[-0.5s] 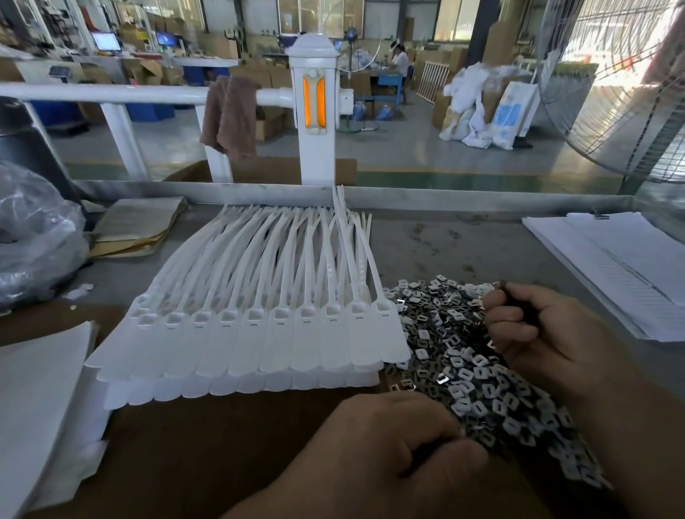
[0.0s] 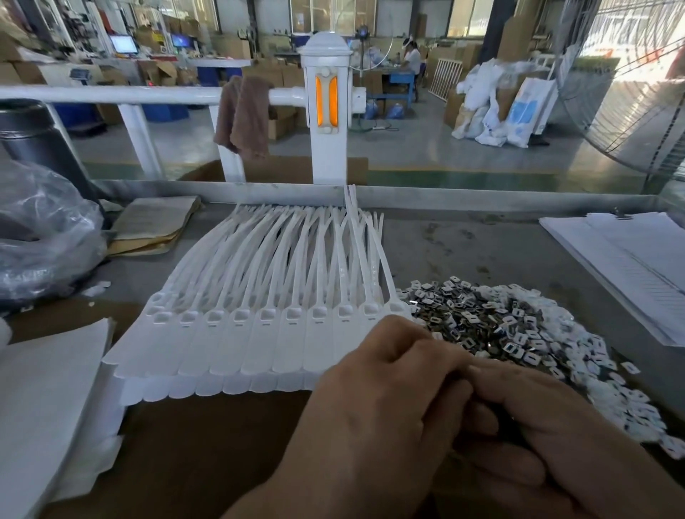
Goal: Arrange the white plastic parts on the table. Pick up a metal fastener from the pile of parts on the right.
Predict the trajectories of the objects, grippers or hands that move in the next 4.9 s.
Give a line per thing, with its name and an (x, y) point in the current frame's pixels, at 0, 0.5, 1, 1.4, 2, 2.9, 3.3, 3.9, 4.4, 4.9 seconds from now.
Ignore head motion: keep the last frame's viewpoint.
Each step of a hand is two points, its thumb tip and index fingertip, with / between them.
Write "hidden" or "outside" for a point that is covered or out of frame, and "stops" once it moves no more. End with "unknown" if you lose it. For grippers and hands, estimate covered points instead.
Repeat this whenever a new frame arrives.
handful of metal fasteners: (521, 352) (484, 420) (491, 424) (515, 366) (447, 365) (441, 370) (442, 368) stops
small square metal fastener: hidden (444, 358) (461, 371) (393, 282) (403, 298) (406, 305) (405, 307) stops

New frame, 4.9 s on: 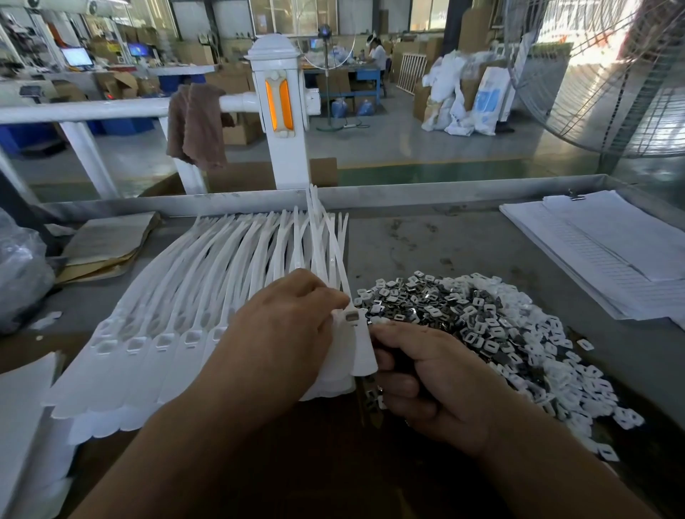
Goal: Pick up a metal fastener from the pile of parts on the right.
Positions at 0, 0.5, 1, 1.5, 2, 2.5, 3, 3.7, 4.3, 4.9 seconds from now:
handful of metal fasteners: (404, 364) (435, 320) (427, 328) (426, 329) (441, 334) (407, 377) (406, 377) (410, 375) (410, 375) (431, 347)
small square metal fastener: hidden hidden (400, 308) (365, 287) (326, 265) (331, 310) (330, 313) stops
left hand: (327, 312)/(345, 301) (421, 319)/(409, 285) (396, 308)/(399, 305) (401, 303)/(403, 300) (327, 261)/(323, 268) (329, 303)/(337, 305) (326, 304)/(335, 307) (300, 309)/(320, 298) (300, 337)/(315, 322) (285, 302)/(302, 283)
right hand: (369, 331)/(369, 346) (455, 266)/(410, 282) (457, 268)/(388, 287) (447, 267)/(377, 291) (426, 298)/(406, 307) (369, 344)/(367, 362) (367, 345)/(373, 362) (369, 343)/(366, 354) (370, 341)/(369, 355) (403, 312)/(394, 322)

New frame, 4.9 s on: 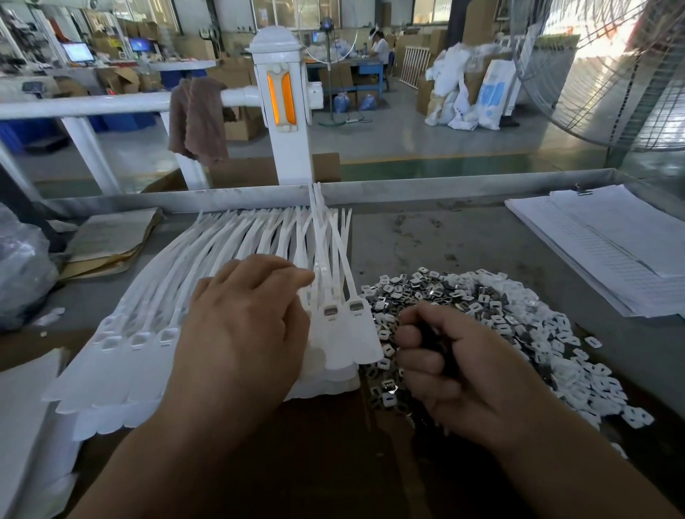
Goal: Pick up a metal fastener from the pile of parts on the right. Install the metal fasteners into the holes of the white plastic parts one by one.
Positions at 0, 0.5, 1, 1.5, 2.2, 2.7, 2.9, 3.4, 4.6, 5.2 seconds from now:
handful of metal fasteners: (437, 344) (444, 318) (439, 325) (436, 332) (453, 346) (453, 347) (444, 353) (416, 372) (446, 323) (448, 329)
small square metal fastener: hidden hidden hidden hidden (418, 298) (385, 299) (296, 287) (306, 310) hidden hidden
left hand: (289, 299)/(305, 280) (429, 328)/(411, 291) (419, 314)/(417, 324) (411, 288)/(427, 289) (414, 299)/(421, 297) (393, 306)/(389, 298) (309, 295)/(305, 287) (309, 310)/(306, 307) (319, 286)/(323, 273) (433, 300)/(436, 285)
right hand: (407, 308)/(399, 319) (479, 257)/(411, 275) (471, 261)/(402, 275) (442, 275)/(385, 285) (415, 300)/(425, 330) (414, 310)/(415, 328) (411, 320)/(402, 330) (379, 335)/(369, 347) (447, 278)/(419, 290) (492, 255)/(399, 279)

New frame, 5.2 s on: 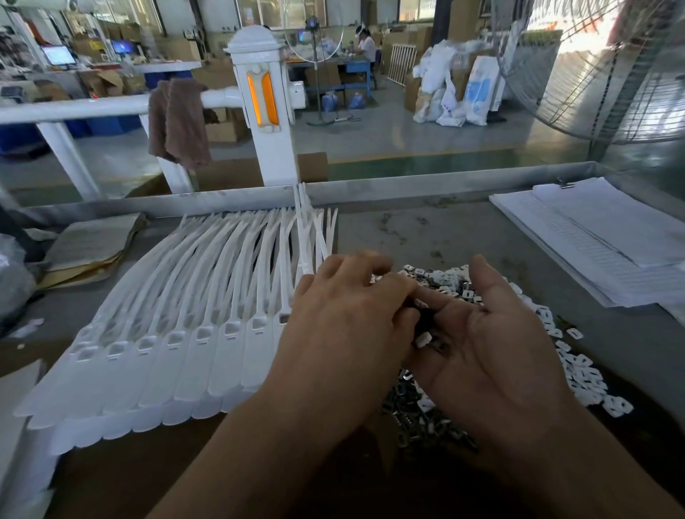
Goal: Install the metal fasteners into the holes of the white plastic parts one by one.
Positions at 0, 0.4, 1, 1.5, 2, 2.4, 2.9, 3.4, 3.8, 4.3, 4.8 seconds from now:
handful of metal fasteners: (427, 326) (420, 329) (421, 324) (422, 326) (421, 328) (420, 335) (439, 344) (425, 352) (413, 364) (406, 367) (429, 349)
small square metal fastener: hidden hidden hidden hidden hidden hidden (408, 297) (316, 309) (251, 318) (262, 322) (260, 322)
left hand: (411, 298)/(416, 283) (397, 300)/(399, 310) (408, 332)/(400, 325) (404, 333)/(405, 329) (405, 316)/(404, 330) (393, 289)/(389, 305) (407, 299)/(403, 301) (329, 316)/(318, 314) (251, 324)/(249, 322) (268, 319)/(258, 320) (232, 308)/(260, 310)
right hand: (469, 251)/(377, 278) (458, 256)/(367, 281) (471, 255)/(388, 274) (474, 254)/(379, 275) (460, 256)/(370, 281) (433, 271)/(373, 288) (411, 292)/(406, 327) (391, 306)/(367, 328) (377, 328)/(360, 342) (370, 336)/(351, 348) (396, 307)/(382, 320)

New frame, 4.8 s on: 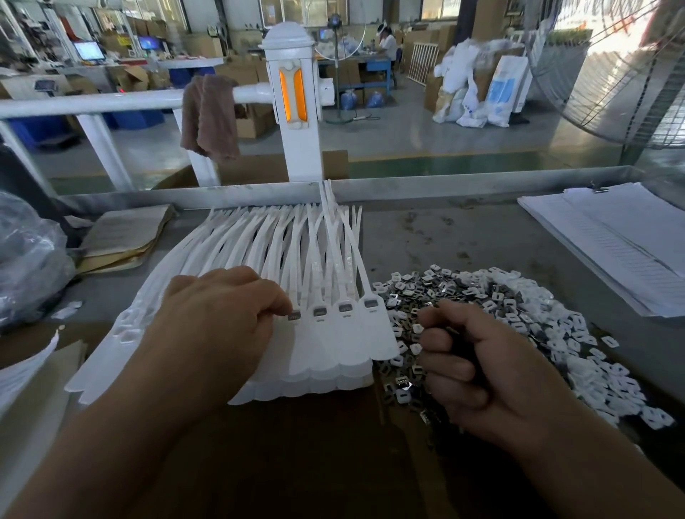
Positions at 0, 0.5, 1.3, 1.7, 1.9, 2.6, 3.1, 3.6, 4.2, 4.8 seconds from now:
handful of metal fasteners: (463, 349) (460, 320) (458, 330) (468, 340) (476, 341) (465, 344) (466, 345) (468, 341) (474, 339) (469, 330)
small square metal fastener: hidden hidden hidden (444, 290) (445, 290) (434, 298) (247, 299) (267, 314) stops
left hand: (268, 299)/(293, 303) (428, 319)/(418, 288) (433, 293)/(435, 304) (441, 287)/(443, 298) (447, 287)/(443, 285) (436, 299)/(433, 297) (255, 309)/(253, 303) (271, 315)/(267, 314) (260, 318)/(270, 302) (239, 312)/(256, 297)
right hand: (430, 306)/(416, 318) (494, 260)/(428, 274) (483, 265)/(408, 283) (443, 285)/(429, 307) (442, 288)/(443, 319) (443, 288)/(431, 335) (440, 298)/(420, 320) (442, 301)/(422, 316) (446, 298)/(430, 313) (460, 288)/(436, 297)

